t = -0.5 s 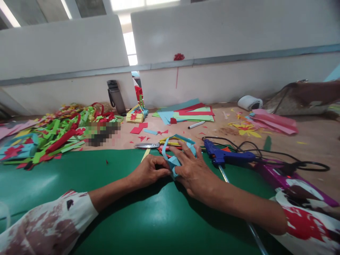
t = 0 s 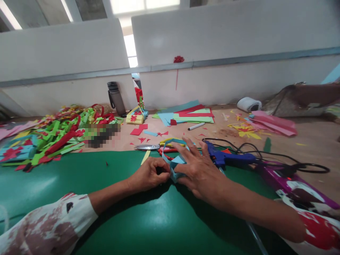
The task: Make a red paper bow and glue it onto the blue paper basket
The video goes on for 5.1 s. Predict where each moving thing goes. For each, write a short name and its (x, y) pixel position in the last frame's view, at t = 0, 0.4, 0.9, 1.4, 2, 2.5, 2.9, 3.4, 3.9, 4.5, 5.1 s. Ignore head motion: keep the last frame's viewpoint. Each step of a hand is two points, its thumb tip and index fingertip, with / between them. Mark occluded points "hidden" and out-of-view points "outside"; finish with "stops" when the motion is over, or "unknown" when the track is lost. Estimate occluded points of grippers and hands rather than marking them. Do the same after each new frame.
blue paper basket: (176, 166) (183, 167) (182, 166) (180, 166) (179, 167) (180, 161) (180, 161) (179, 160) (183, 161) stops
left hand: (168, 175)/(169, 179) (165, 172)/(164, 175) (167, 173)/(163, 175) (167, 173)/(163, 175) (167, 173)/(163, 176) (166, 158)/(166, 157) (167, 161)/(169, 160) (166, 159)/(168, 163) (168, 159)/(168, 163) stops
right hand: (181, 180)/(176, 178) (191, 152)/(184, 153) (188, 161)/(182, 155) (189, 160)/(179, 154) (185, 161)/(188, 166) (187, 156)/(187, 161) (186, 157)/(187, 161) (187, 156)/(184, 156) (197, 158)/(181, 150) (194, 157)/(181, 152) (193, 154)/(187, 159)

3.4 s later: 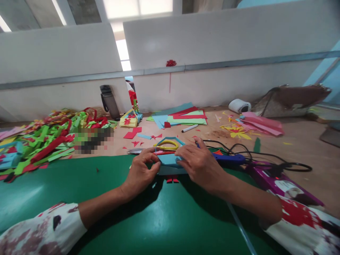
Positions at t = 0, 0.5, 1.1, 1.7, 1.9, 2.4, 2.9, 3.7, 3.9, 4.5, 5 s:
left hand: (158, 162)/(160, 166) (160, 163)/(160, 167) (161, 163)/(160, 166) (162, 162)/(161, 166) (162, 163)/(161, 164) (179, 180)/(179, 170) (180, 180)/(180, 177) (175, 175)/(178, 174) (169, 172)/(169, 176) (166, 178)/(168, 154) (164, 173)/(162, 176)
right hand: (178, 159)/(175, 159) (188, 161)/(173, 153) (185, 160)/(173, 155) (185, 156)/(179, 162) (185, 156)/(180, 161) (184, 158)/(180, 161) (185, 159)/(180, 162) (183, 159)/(180, 163) (187, 159)/(183, 165) (185, 166)/(184, 172) (185, 167)/(182, 169)

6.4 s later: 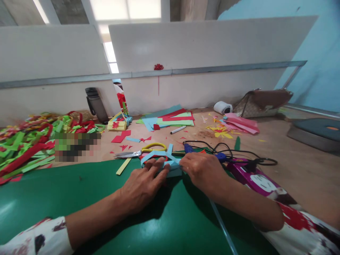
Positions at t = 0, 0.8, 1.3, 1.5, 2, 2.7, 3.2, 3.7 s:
blue paper basket: (170, 167) (168, 168) (164, 169) (164, 169) (160, 157) (160, 176) (153, 185) (153, 179)
left hand: (162, 178)/(169, 167) (159, 172)/(164, 166) (156, 172)/(163, 166) (157, 175)/(163, 166) (144, 165)/(140, 149) (149, 154)/(169, 168) (154, 168)/(174, 179) (151, 170)/(171, 166)
right hand: (185, 165)/(183, 171) (175, 165)/(167, 155) (171, 170)/(162, 165) (168, 168)/(159, 169) (171, 154)/(167, 152) (171, 165)/(166, 162) (165, 163)/(155, 156) (173, 158)/(167, 150)

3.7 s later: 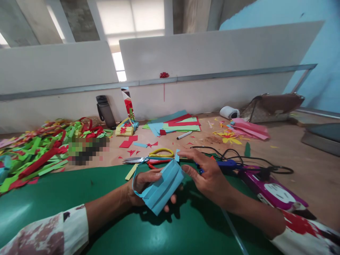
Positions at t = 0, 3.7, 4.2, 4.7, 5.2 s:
blue paper basket: (163, 186) (150, 165) stops
left hand: (161, 177)/(180, 173) (149, 154)/(162, 153) stops
right hand: (182, 165)/(176, 157) (178, 185)/(170, 168) (180, 185)/(168, 167) (180, 185)/(171, 168) (179, 184)/(171, 167)

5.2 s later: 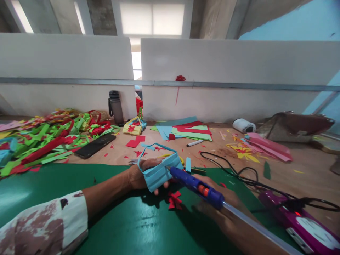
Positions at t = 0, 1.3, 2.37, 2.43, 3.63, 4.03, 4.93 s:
red paper bow: (175, 200) (175, 200) (175, 200) (175, 200) (175, 200) (176, 208) (172, 208)
blue hot glue gun: (198, 188) (200, 188) (231, 166) (232, 165) (217, 182) stops
left hand: (162, 160)/(176, 162) (163, 162)/(177, 160) (160, 160)/(177, 164) (161, 161)/(176, 165) (157, 158)/(171, 167) stops

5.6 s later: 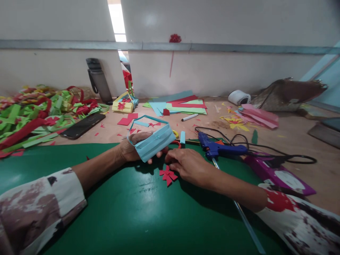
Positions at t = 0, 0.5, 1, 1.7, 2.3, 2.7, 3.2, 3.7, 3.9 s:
blue paper basket: (155, 143) (155, 143) (156, 143) (158, 149) (161, 157) (161, 160) stops
red paper bow: (169, 176) (169, 177) (169, 174) (172, 163) (171, 158) (170, 159) (169, 158) stops
left hand: (152, 133)/(167, 141) (154, 133)/(169, 140) (153, 133)/(167, 140) (157, 136)/(173, 141) (163, 143)/(177, 149) (164, 143)/(178, 153) stops
right hand: (173, 166)/(166, 165) (173, 169)/(170, 170) (174, 166)/(175, 169) (178, 153)/(179, 158) (176, 150)/(179, 154) (174, 150)/(176, 154) (173, 148)/(173, 153) (172, 149)/(172, 151) (173, 148)/(171, 147)

